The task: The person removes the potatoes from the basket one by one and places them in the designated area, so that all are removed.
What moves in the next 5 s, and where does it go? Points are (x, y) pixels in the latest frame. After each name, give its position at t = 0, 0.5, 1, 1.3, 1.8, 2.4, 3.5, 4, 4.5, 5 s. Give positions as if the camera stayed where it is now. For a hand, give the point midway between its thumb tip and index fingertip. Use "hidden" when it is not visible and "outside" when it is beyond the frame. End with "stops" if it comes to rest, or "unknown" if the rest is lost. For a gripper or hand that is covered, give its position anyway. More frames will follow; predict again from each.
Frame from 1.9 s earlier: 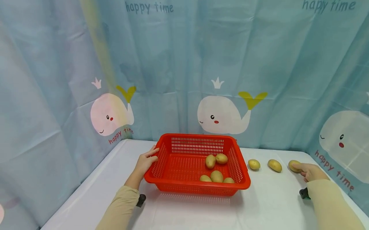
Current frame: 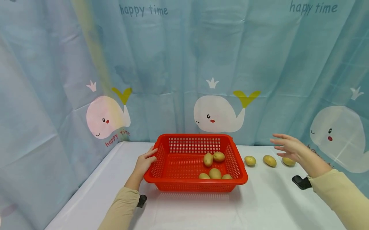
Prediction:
long yellow potato: (208, 160) (208, 160) (208, 160) (208, 160) (208, 160) (208, 160) (207, 163) (205, 162) (210, 152) (219, 147)
right hand: (272, 138) (242, 139) (222, 146) (216, 147) (206, 153) (204, 155) (201, 160) (200, 160) (206, 149) (216, 144)

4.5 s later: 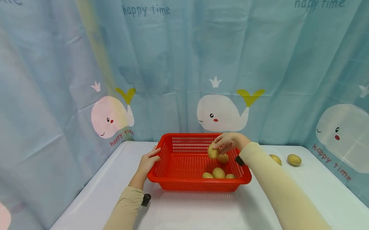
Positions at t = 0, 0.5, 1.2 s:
long yellow potato: (213, 151) (222, 147) (236, 147)
right hand: (209, 148) (219, 143) (234, 142)

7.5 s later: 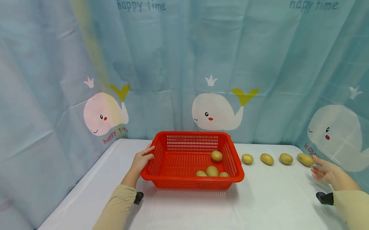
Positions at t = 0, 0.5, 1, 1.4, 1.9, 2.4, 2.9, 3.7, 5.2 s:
large yellow-brown potato: (212, 172) (212, 172) (212, 172) (212, 172) (212, 172) (212, 172) (212, 172) (212, 172) (211, 157)

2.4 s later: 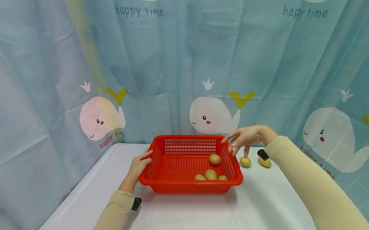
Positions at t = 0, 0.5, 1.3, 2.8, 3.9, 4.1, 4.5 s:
large yellow-brown potato: (211, 175) (211, 175) (211, 175) (209, 160) (228, 146) (233, 148) (241, 151)
right hand: (224, 147) (206, 154) (202, 171) (204, 157) (225, 145) (230, 146) (239, 150)

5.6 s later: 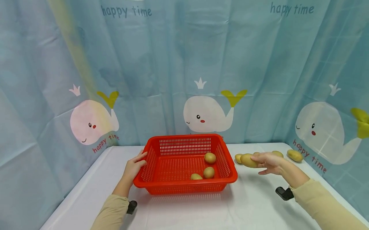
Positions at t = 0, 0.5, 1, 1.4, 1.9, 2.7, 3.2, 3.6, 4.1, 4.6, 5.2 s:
large yellow-brown potato: (250, 160) (251, 171) (250, 175) (249, 175) stops
right hand: (249, 159) (248, 170) (247, 172) (246, 173) (248, 172) (243, 150) (219, 146) (202, 149) (199, 157) (201, 166) (200, 172)

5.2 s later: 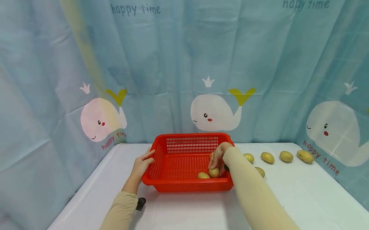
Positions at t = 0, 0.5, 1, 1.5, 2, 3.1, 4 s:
round yellow-brown potato: (214, 172) (212, 167) (213, 158) (215, 149) (223, 147) (245, 148) (268, 153)
right hand: (207, 171) (205, 165) (206, 156) (209, 146) (219, 143) (242, 143) (266, 149)

